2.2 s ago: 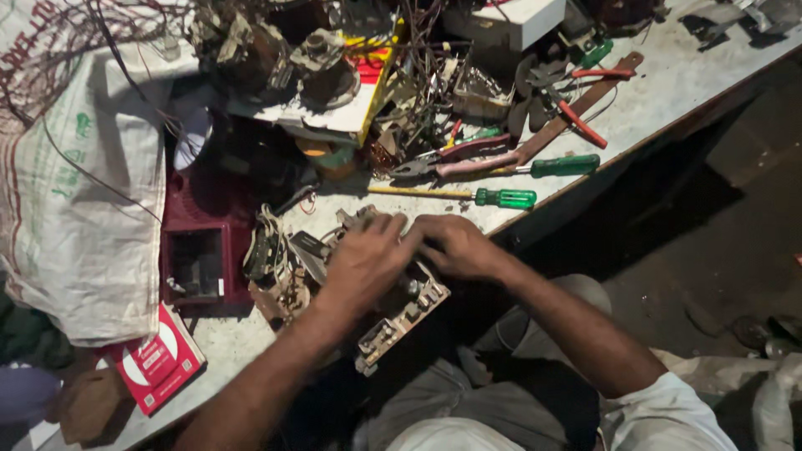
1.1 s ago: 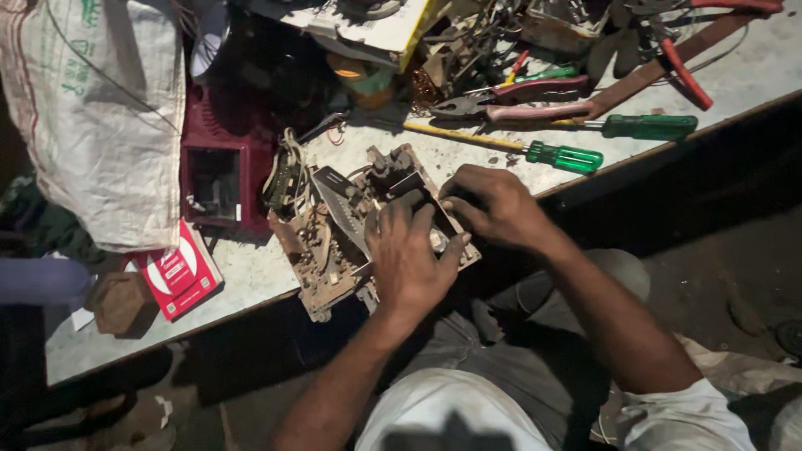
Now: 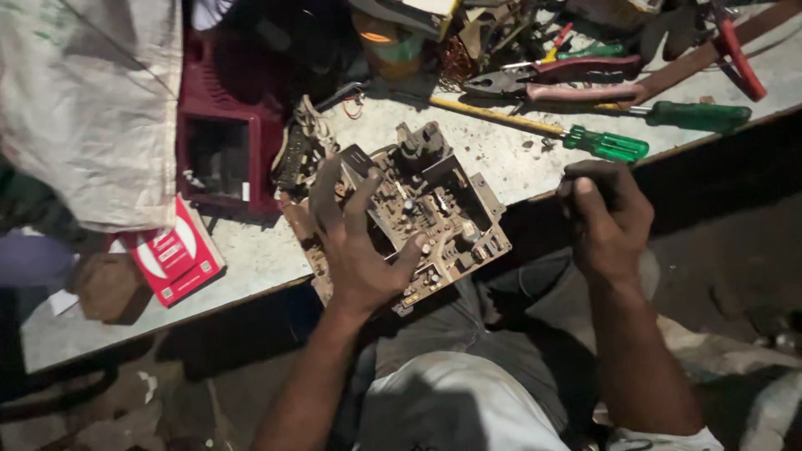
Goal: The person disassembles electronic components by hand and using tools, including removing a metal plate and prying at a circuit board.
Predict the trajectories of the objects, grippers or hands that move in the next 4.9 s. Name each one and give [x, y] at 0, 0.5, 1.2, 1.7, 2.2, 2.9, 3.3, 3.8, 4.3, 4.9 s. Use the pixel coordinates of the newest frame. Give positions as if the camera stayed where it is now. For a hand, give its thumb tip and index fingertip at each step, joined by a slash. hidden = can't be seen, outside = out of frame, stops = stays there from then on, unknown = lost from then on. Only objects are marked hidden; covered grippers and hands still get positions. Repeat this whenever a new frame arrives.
pliers with pink and maroon handles: [544, 84] [544, 84] [555, 89] [677, 69] [798, 249] [644, 285] [622, 212] [563, 222] [551, 225] [582, 193]
grey metal heat sink plate: [456, 179] [465, 177] [463, 175] [454, 177] [461, 174] [467, 179] [467, 179] [461, 179] [457, 180] [479, 182]
left hand: [422, 228]/[374, 174] [406, 223]/[379, 176] [412, 227]/[385, 177] [409, 225]/[385, 179] [413, 225]/[386, 176] [417, 223]/[388, 179] [416, 223]/[391, 178] [415, 229]/[388, 181] [430, 238]/[390, 176] [424, 239]/[383, 192]
right hand: [582, 182]/[576, 171] [583, 208]/[582, 198] [620, 110]/[615, 77] [675, 90]/[700, 53] outside [693, 250]/[733, 204] [675, 232]/[713, 168] [601, 234]/[682, 163] [579, 194]/[657, 163] [605, 172]/[640, 164]

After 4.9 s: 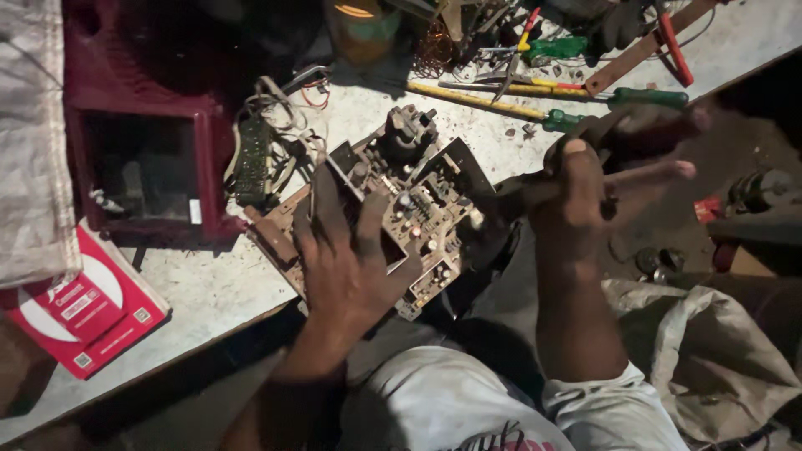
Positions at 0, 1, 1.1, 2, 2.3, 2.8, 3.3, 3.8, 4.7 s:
dusty brown circuit board: [382, 222] [396, 218] [391, 204] [393, 222] [394, 215] [388, 224] [390, 217] stops
pliers with pink and maroon handles: [583, 175] [611, 157] [601, 138] [593, 174] [600, 174] [593, 215] [572, 185] [565, 238] [576, 165]
grey metal heat sink plate: [461, 167] [481, 172] [474, 150] [480, 169] [480, 162] [469, 173] [470, 164] [462, 168] [470, 157]
right hand: [583, 151]/[639, 144] [625, 114]/[631, 107] [630, 124]/[632, 122] [633, 137]/[640, 132] [639, 144]/[653, 125] [593, 191]/[617, 150] [580, 168]/[569, 148] [549, 207]/[599, 194] [637, 158]/[611, 128]

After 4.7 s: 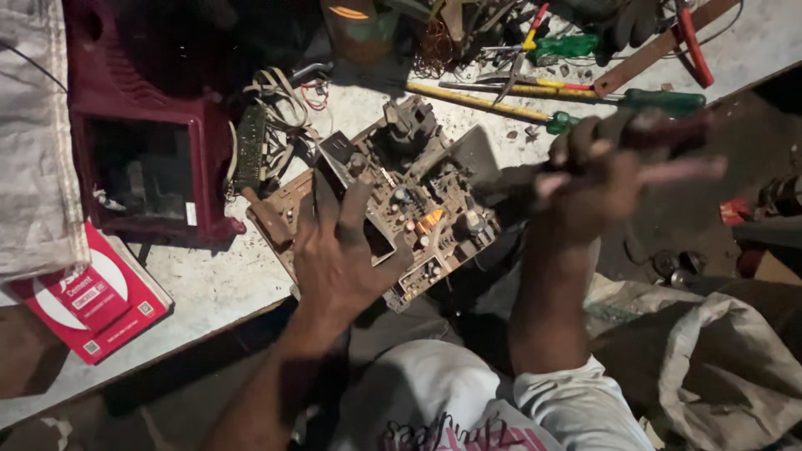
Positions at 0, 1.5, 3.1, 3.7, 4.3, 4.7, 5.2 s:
dusty brown circuit board: [380, 213] [396, 196] [411, 223] [401, 220] [409, 220] [402, 227] [393, 216]
pliers with pink and maroon handles: [583, 169] [563, 252] hidden [763, 250] [697, 264] [692, 296] [601, 315]
grey metal heat sink plate: [470, 155] [483, 173] [537, 63] stops
left hand: [403, 230]/[358, 175] [417, 237]/[378, 172] [428, 232]/[404, 174] [419, 229]/[393, 161] [404, 256]/[356, 138] [382, 276]/[363, 141] [381, 255]/[368, 145]
right hand: [650, 165]/[623, 132] [591, 228]/[614, 207] unknown

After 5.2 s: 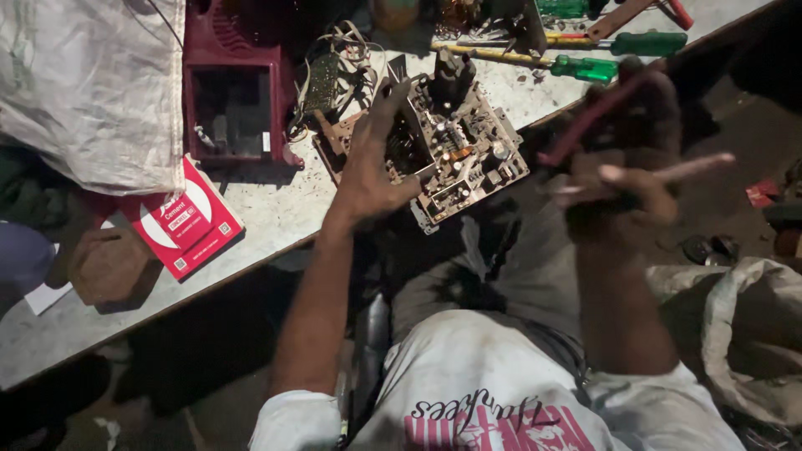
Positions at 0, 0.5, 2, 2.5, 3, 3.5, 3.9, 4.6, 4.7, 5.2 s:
dusty brown circuit board: [422, 145] [411, 140] [404, 143] [410, 146] [401, 144] [401, 136] [401, 140] [406, 144] [405, 140] [396, 123]
pliers with pink and maroon handles: [595, 169] [497, 142] [459, 89] [504, 197] [471, 160] [468, 141] [459, 95] [476, 113] [475, 98] [443, 105]
left hand: [413, 186]/[402, 83] [407, 185]/[397, 86] [435, 134]/[404, 76] [425, 126]/[399, 79] [422, 125]/[395, 78] [427, 126]/[402, 79] [428, 126]/[402, 78] [426, 126]/[403, 78] [425, 125]/[402, 77] [409, 122]/[380, 66]
right hand: [615, 174]/[648, 82] [496, 133]/[523, 74] [449, 47]/[454, 60] [522, 199]/[519, 175] [492, 154]/[499, 117] [497, 104]/[485, 105] [451, 66]/[452, 66] [468, 86]/[472, 63] [456, 65]/[458, 57] [423, 99]/[427, 85]

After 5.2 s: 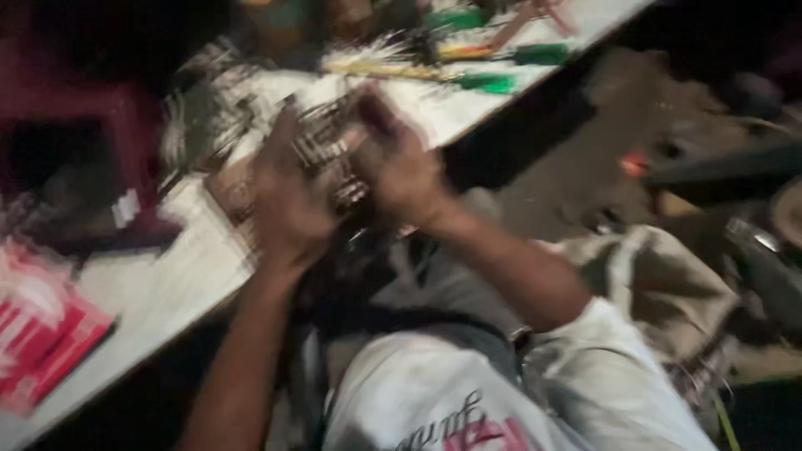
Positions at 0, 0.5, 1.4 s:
dusty brown circuit board: [320, 169] [354, 175] [355, 181]
pliers with pink and maroon handles: [370, 144] [362, 240] [349, 332]
left hand: [335, 167]/[291, 108] [347, 209]/[305, 107] [359, 168]/[322, 110]
right hand: [346, 142]/[350, 121] [359, 268]/[326, 218] [358, 403]/[320, 358]

